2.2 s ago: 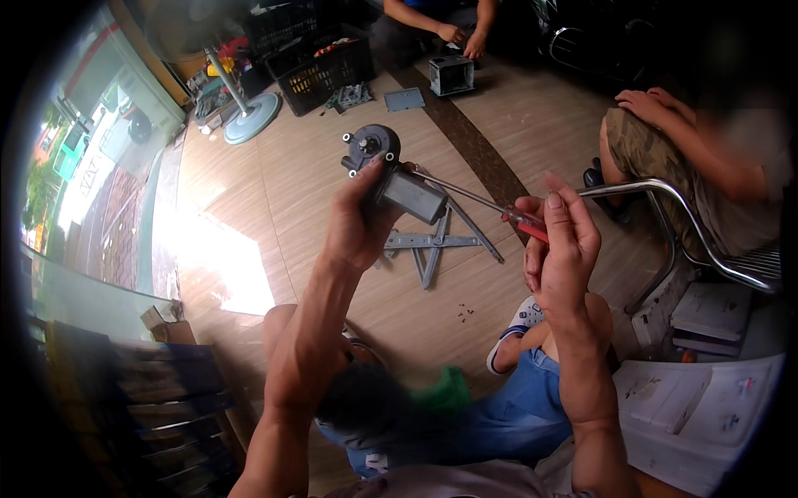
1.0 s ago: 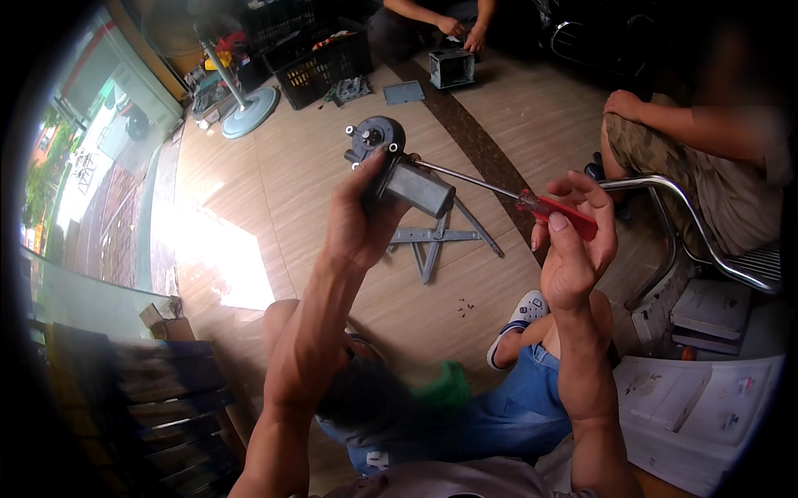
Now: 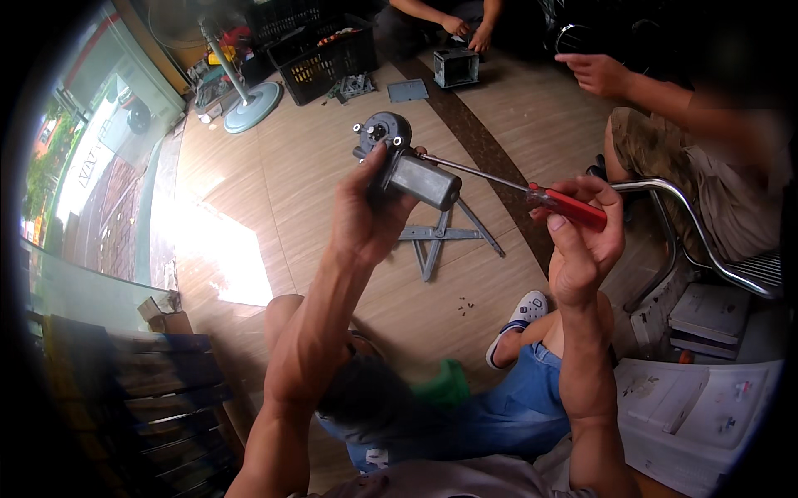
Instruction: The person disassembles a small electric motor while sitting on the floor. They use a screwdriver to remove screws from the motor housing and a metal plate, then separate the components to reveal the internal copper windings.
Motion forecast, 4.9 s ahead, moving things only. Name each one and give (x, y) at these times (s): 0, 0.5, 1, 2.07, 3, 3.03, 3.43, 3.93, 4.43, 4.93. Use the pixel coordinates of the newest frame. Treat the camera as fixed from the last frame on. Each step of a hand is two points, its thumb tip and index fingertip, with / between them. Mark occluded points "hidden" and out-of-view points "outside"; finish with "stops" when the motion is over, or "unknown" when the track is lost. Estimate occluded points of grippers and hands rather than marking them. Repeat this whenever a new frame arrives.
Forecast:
black motor gearbox with copper-wound rotor: (384, 142) (383, 141) (421, 156) (442, 173) (382, 151) (377, 146) (334, 207) (347, 207) (356, 209) (375, 200)
silver metal motor casing: (428, 183) (429, 186) (458, 218) (473, 235) (429, 195) (425, 186) hidden hidden hidden (427, 189)
red-handled screwdriver: (527, 190) (573, 186) (552, 281) (508, 262) (481, 275) (489, 272) (475, 342) (470, 341) (477, 338) (479, 333)
small metal screw: hidden hidden hidden hidden (479, 192) (481, 198) (475, 312) (468, 317) hidden hidden
left hand: (377, 147)/(400, 146) (377, 147)/(404, 144) (416, 167)/(445, 161) (439, 176)/(458, 182) (397, 150)/(409, 160) (387, 144)/(402, 154) (354, 147)/(351, 126) (357, 150)/(363, 139) (363, 151)/(368, 142) (366, 140)/(375, 141)
right hand: (558, 216)/(577, 172) (617, 183)/(611, 171) (511, 181)/(499, 211) (479, 195)/(470, 204) (490, 198)/(493, 206) (488, 200)/(492, 208) (474, 312)/(476, 314) (470, 315)/(468, 321) (486, 322)/(486, 324) (510, 288)/(511, 293)

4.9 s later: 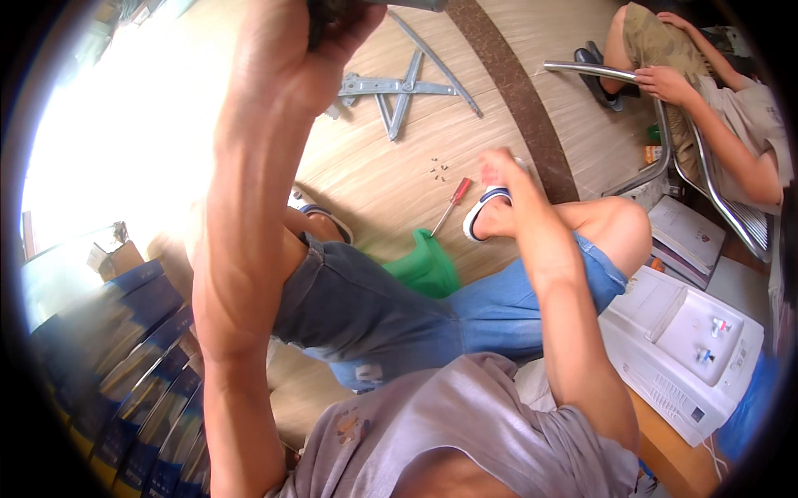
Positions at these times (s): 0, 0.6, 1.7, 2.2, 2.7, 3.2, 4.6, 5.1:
black motor gearbox with copper-wound rotor: (334, 20) outside (502, 76) (504, 88) (500, 96) (505, 105) (516, 99) (519, 101)
silver metal motor casing: (418, 4) (458, 21) (559, 44) (549, 45) (538, 49) (550, 60) (562, 53) (563, 57)
left hand: outside outside (505, 122)/(508, 19) (505, 104)/(502, 27) (482, 108)/(485, 58) (490, 108)/(496, 58) (497, 111)/(491, 59) (499, 112)/(494, 63)
right hand: (478, 155)/(479, 160) (458, 107)/outside (563, 9)/(553, 8) outside outside outside outside outside

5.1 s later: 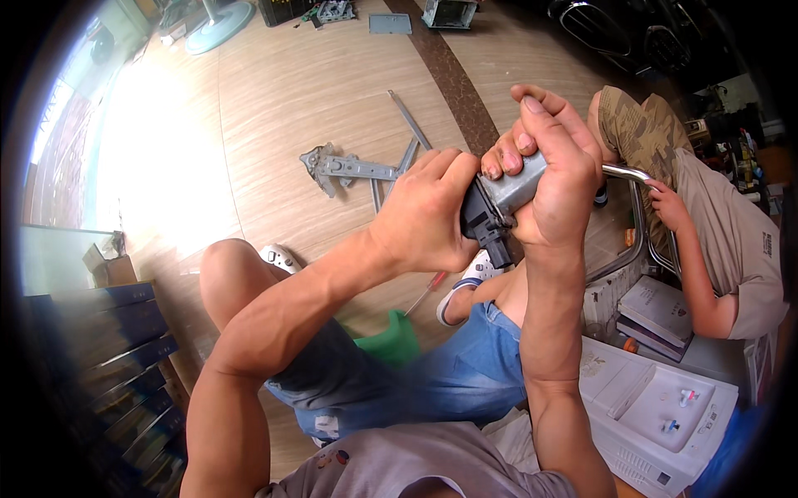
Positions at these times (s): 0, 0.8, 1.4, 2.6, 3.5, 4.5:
black motor gearbox with copper-wound rotor: (483, 217) (486, 218) (484, 215) (475, 239) (456, 237) (484, 234)
silver metal motor casing: (517, 184) (520, 185) (518, 185) (613, 188) (536, 273) (581, 272)
left hand: (465, 224)/(465, 183) (468, 226)/(471, 184) (468, 220)/(469, 182) (461, 247)/(469, 216) (469, 249)/(473, 190) (510, 252)/(514, 156)
right hand: (535, 101)/(514, 93) (543, 100)/(521, 90) (545, 99)/(527, 88) (642, 121)/(632, 109) (582, 227)/(494, 151) (537, 261)/(537, 178)

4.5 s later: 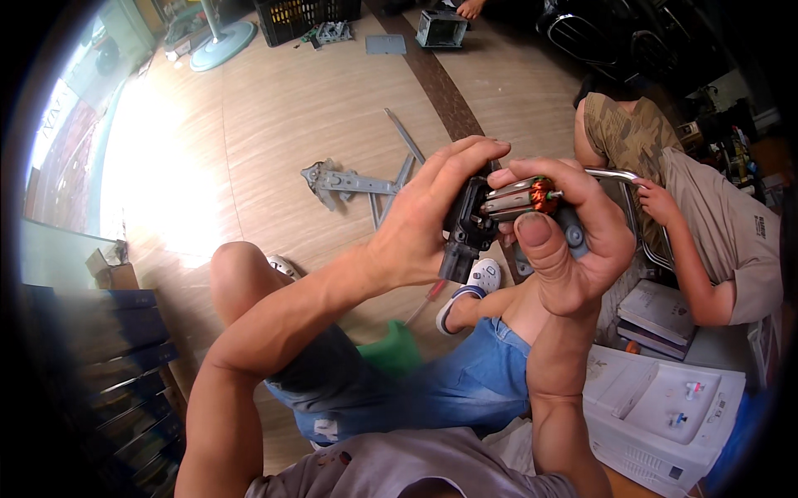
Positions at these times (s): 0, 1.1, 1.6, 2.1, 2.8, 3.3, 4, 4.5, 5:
black motor gearbox with copper-wound rotor: (474, 217) (461, 229) (447, 199) (469, 151) (435, 171) (433, 173) (362, 157) (360, 146) (359, 164)
silver metal motor casing: (561, 237) (590, 223) (557, 218) (560, 194) (512, 185) (492, 188) (511, 174) (458, 265) (451, 256)
left hand: (500, 240)/(498, 150) (484, 258)/(503, 181) (472, 240)/(490, 173) (438, 152)/(478, 130) (400, 116)/(460, 154) (393, 108)/(458, 165) (332, 108)/(392, 148) (322, 104)/(376, 130) (328, 124)/(373, 147)
right hand: (517, 222)/(516, 161) (507, 235)/(526, 178) (487, 224)/(497, 184) (491, 184)/(510, 150) (468, 182)/(475, 148) (489, 146)/(482, 149) (516, 145)/(503, 148) (456, 250)/(458, 252) (456, 247)/(464, 249)

